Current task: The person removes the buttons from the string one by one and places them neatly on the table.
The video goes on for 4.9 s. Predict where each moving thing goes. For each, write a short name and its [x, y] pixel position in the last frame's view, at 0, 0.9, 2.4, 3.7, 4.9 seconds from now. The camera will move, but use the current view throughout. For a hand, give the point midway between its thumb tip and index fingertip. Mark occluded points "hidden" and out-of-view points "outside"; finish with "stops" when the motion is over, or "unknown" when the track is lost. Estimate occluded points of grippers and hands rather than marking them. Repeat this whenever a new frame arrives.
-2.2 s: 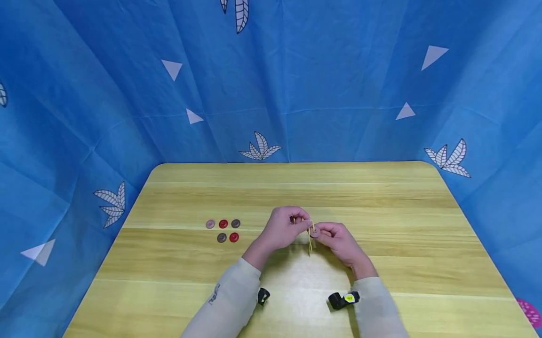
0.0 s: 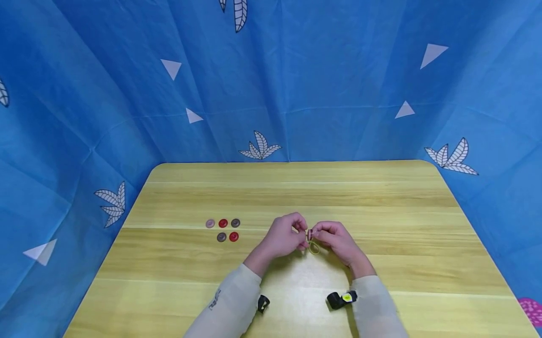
pale pink button: [307, 235] [306, 233] [276, 227] [236, 221] [209, 229]
yellow string: [312, 246] [312, 246] [293, 229] [277, 224] [291, 241]
left hand: [306, 232] [310, 237] [279, 226] [241, 220] [214, 230]

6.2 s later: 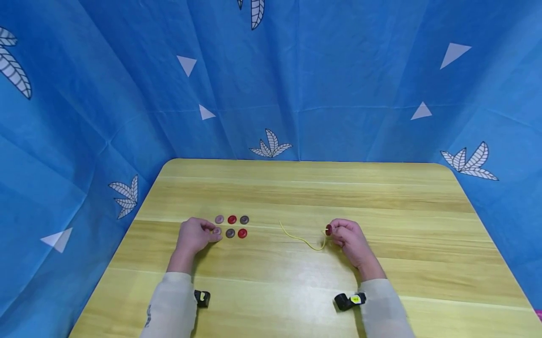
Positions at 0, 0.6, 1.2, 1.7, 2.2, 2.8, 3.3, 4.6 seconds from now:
yellow string: [300, 238] [300, 239] [299, 239] [301, 240] [312, 248] [320, 247] [323, 246] [321, 236]
left hand: [221, 232] [221, 226] [238, 199] [281, 201] [310, 215] [324, 228] [327, 234] [331, 232]

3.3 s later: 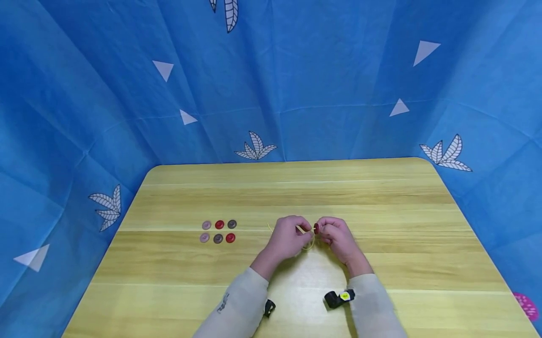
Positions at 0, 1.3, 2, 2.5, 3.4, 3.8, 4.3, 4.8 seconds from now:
dark red button: [316, 228] [315, 228] [310, 229] [296, 227] [263, 220] [249, 218] [235, 218] [226, 220]
yellow string: [310, 245] [307, 235] [315, 229] [306, 227] [288, 224] [281, 222] [276, 222] [272, 223]
left hand: [313, 233] [317, 231] [312, 231] [300, 229] [267, 221] [254, 219] [239, 220] [232, 221]

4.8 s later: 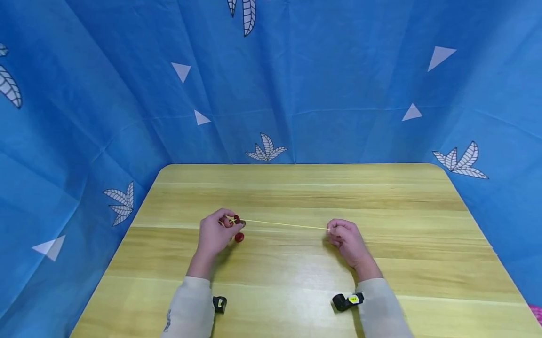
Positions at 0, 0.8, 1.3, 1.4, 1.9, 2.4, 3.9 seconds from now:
dark red button: [236, 220] [229, 228] [225, 230] [225, 229] [228, 235] [233, 245] [236, 251]
yellow string: [282, 224] [279, 229] [278, 229] [278, 229] [316, 245] stops
left hand: [242, 220] [233, 229] [230, 231] [229, 230] [232, 236] [238, 247] [240, 248]

